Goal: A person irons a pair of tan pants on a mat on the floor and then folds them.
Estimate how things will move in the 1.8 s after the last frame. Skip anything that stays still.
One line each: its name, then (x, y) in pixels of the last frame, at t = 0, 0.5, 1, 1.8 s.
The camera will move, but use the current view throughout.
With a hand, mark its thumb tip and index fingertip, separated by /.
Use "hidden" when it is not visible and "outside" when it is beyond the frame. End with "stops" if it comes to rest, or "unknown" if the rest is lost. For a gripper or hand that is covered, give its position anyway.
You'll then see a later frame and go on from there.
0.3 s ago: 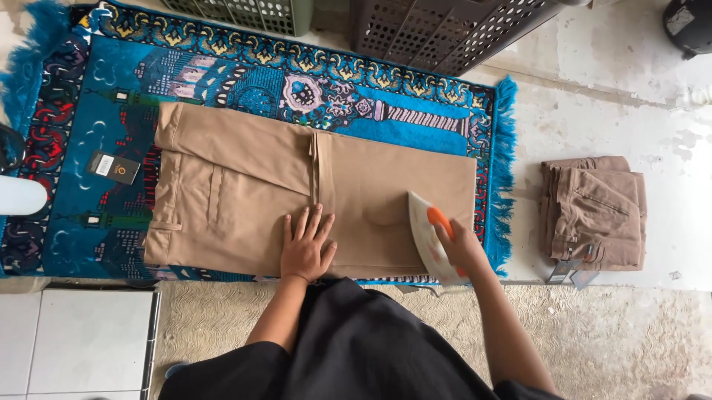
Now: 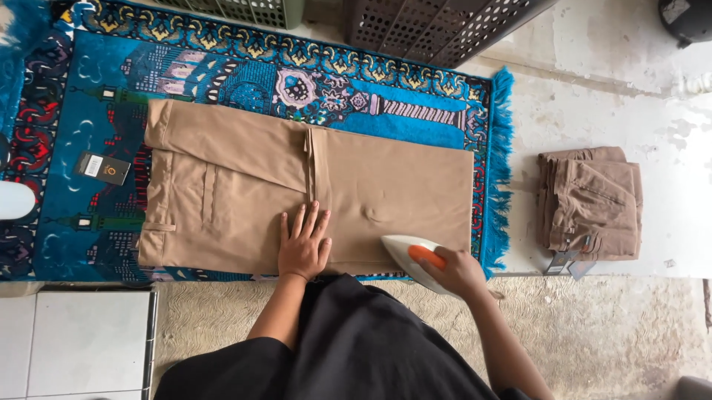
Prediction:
white iron with orange handle: (426, 262) (400, 249) stops
right hand: (419, 264)/(433, 260) (391, 248)/(408, 249) stops

